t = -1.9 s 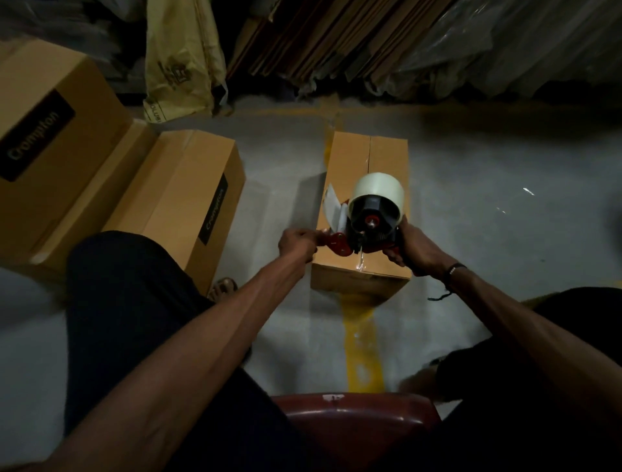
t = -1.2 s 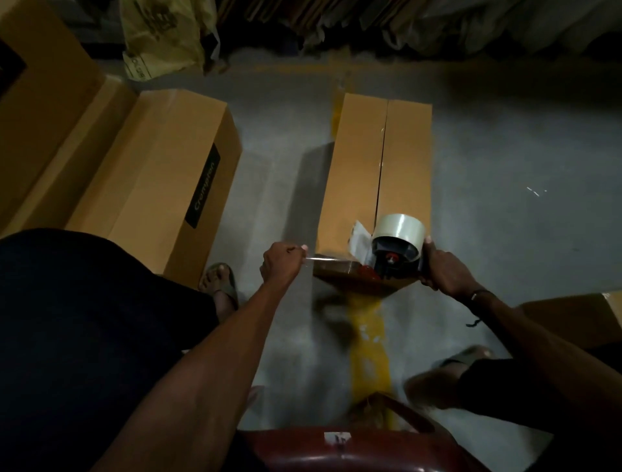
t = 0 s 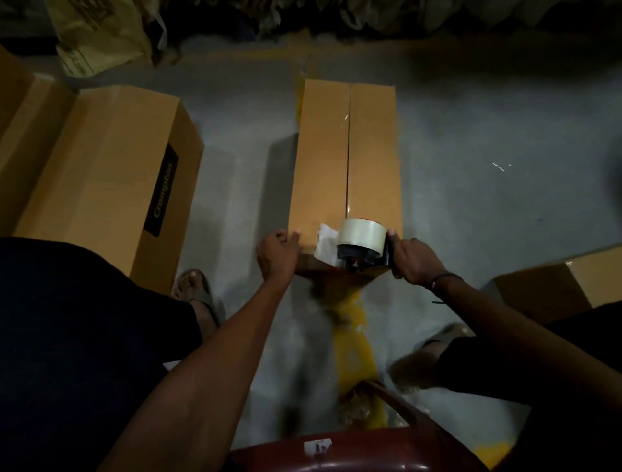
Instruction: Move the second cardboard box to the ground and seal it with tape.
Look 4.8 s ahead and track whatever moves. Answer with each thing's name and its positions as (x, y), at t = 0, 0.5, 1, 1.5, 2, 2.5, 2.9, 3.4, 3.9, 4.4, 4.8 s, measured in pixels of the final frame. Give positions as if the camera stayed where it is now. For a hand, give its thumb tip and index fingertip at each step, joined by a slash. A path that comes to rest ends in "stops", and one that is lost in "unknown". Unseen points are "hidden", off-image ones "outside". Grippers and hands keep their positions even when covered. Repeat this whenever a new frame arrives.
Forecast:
red and black tape dispenser: (358, 247) (368, 247) (425, 256) (431, 253) (432, 252) (442, 243) (431, 238) (423, 250) (433, 253) stops
left hand: (297, 232)/(287, 237) (314, 250)/(288, 239) (336, 247)/(340, 228) (390, 240)/(391, 251) (450, 231)/(390, 233) (420, 227)/(393, 234) (399, 248)/(385, 236) (398, 246)/(385, 238) (398, 247)/(384, 238) (364, 241)/(360, 240) (353, 259)/(349, 255)
right hand: (393, 231)/(390, 263) (401, 233)/(413, 244) (465, 249)/(463, 229) (466, 240)/(462, 259) (454, 236)/(460, 270) (472, 242)/(471, 268) (431, 269)/(438, 271) (421, 276)/(432, 281) (401, 254)/(388, 254) (394, 231)/(395, 232) (361, 257)/(364, 248)

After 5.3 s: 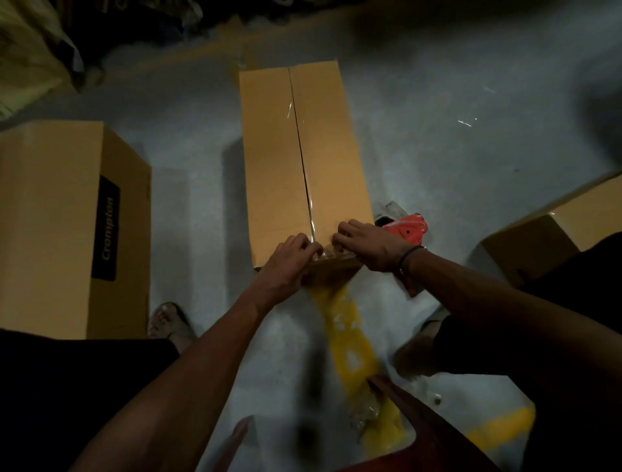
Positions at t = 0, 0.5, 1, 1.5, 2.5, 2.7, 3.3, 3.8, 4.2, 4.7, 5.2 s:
brown cardboard box: (304, 165) (304, 165) (304, 165) (304, 165) (304, 165) (304, 165) (304, 165) (304, 165) (306, 188) (308, 190) (287, 192)
left hand: (306, 275)/(319, 253) (303, 267)/(299, 240) (265, 274)/(263, 254) (252, 266)/(250, 250) (269, 250)/(249, 252) (269, 253)/(254, 251) (297, 255)/(251, 245) (265, 265)/(252, 250) (260, 267)/(262, 275) (247, 183)/(240, 199) (224, 203)/(223, 223)
right hand: (350, 255)/(339, 244) (347, 260)/(336, 242) (364, 253)/(350, 242) (372, 245)/(358, 229) (353, 240)/(371, 241) (356, 241)/(373, 234) (336, 248)/(375, 218) (363, 246)/(373, 224) (361, 249)/(373, 241) (355, 187)/(366, 180) (329, 160)/(325, 146)

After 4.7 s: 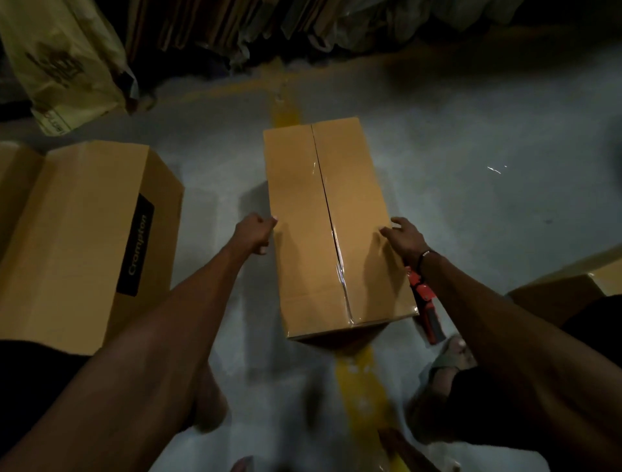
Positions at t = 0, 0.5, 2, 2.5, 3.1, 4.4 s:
brown cardboard box: (332, 224) (310, 224) (290, 243) (291, 246) (308, 224) (324, 216)
left hand: (275, 214)/(267, 228) (251, 230)/(247, 250) (313, 288)/(336, 299) (239, 271)/(198, 257) (270, 288)/(242, 276) (327, 267)/(328, 237)
right hand: (381, 227)/(392, 220) (358, 199)/(354, 184) (303, 233)/(293, 212) (319, 282)/(358, 259) (358, 280)/(368, 251) (351, 259)/(395, 239)

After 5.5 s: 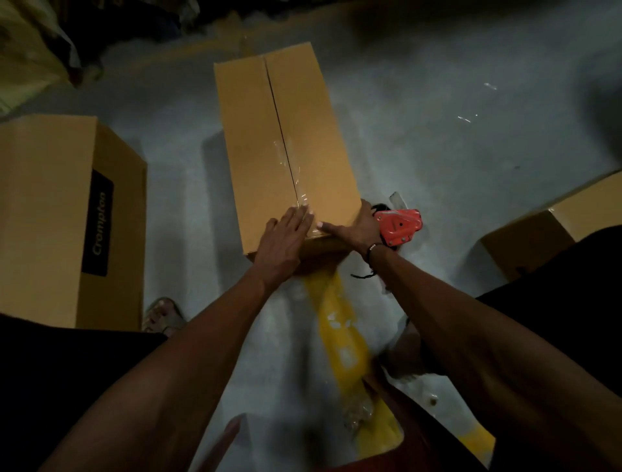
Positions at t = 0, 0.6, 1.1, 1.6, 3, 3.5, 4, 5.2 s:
red and black tape dispenser: (397, 226) (395, 224) (394, 222) (413, 178) (281, 200) (254, 224) (281, 214) (283, 224)
left hand: (290, 249)/(309, 208) (301, 249)/(308, 233) (311, 246)/(311, 230) (307, 246)/(312, 234) (208, 242)/(248, 254) (225, 259)/(229, 253) (220, 246)/(218, 258) (231, 235)/(234, 240)
right hand: (320, 223)/(356, 202) (401, 229)/(400, 247) (398, 231)/(393, 254) (453, 197)/(427, 223) (357, 188)/(316, 259) (317, 189)/(324, 271) (323, 187)/(343, 243) (318, 193)/(337, 211)

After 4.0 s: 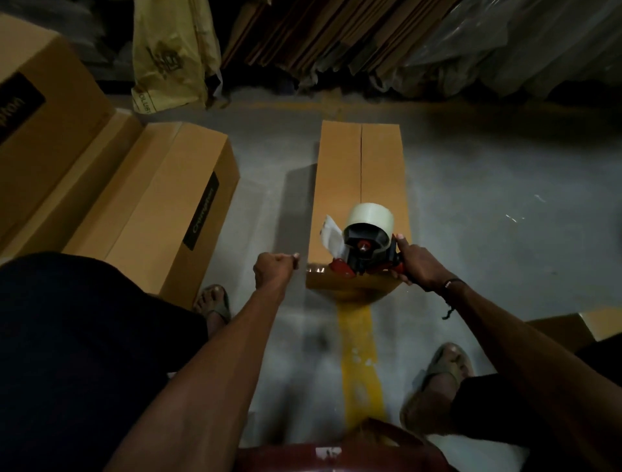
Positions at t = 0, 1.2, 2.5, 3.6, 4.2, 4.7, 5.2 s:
red and black tape dispenser: (363, 243) (350, 254) (412, 256) (435, 262) (442, 263) stops
left hand: (300, 254)/(295, 263) (303, 250)/(303, 255) (386, 265)/(378, 262) (422, 236)/(418, 265) (451, 244)/(404, 252) (432, 245)/(412, 256) (440, 237)/(416, 257)
right hand: (399, 234)/(400, 281) (386, 238)/(392, 258) (443, 242)/(453, 277) (468, 248)/(481, 282) (469, 244)/(488, 267) (470, 246)/(485, 272) (474, 246)/(486, 272)

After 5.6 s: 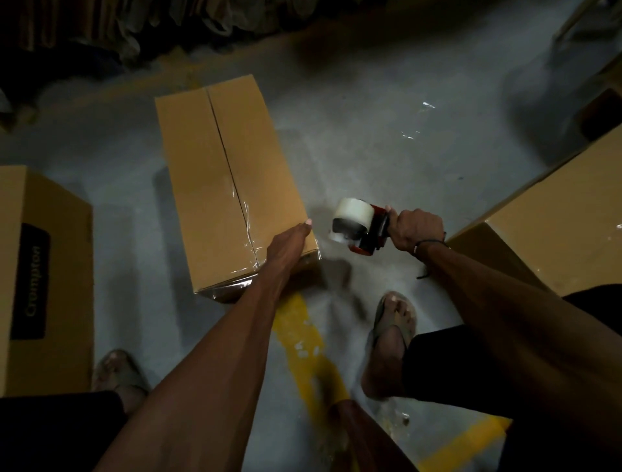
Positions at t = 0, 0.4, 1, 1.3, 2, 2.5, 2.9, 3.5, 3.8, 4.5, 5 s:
red and black tape dispenser: (359, 226) (347, 231) (344, 247) stops
left hand: (313, 217)/(305, 232) (304, 245)/(306, 227) (313, 245)/(304, 226) (314, 244)/(304, 224) (294, 249)/(293, 234) (261, 268)/(260, 254) (239, 292)/(256, 252) (205, 294)/(205, 261) (200, 295)/(207, 261) (197, 294)/(196, 262) (199, 295)/(198, 264)
right hand: (390, 208)/(406, 231) (361, 255)/(369, 257) (355, 260)/(369, 262) (321, 240)/(313, 254) (309, 214)/(314, 217) (270, 262)/(275, 253) (283, 266)/(272, 253) (296, 263)/(291, 243) (298, 257)/(291, 245) (301, 260)/(293, 240) (296, 253)/(296, 242)

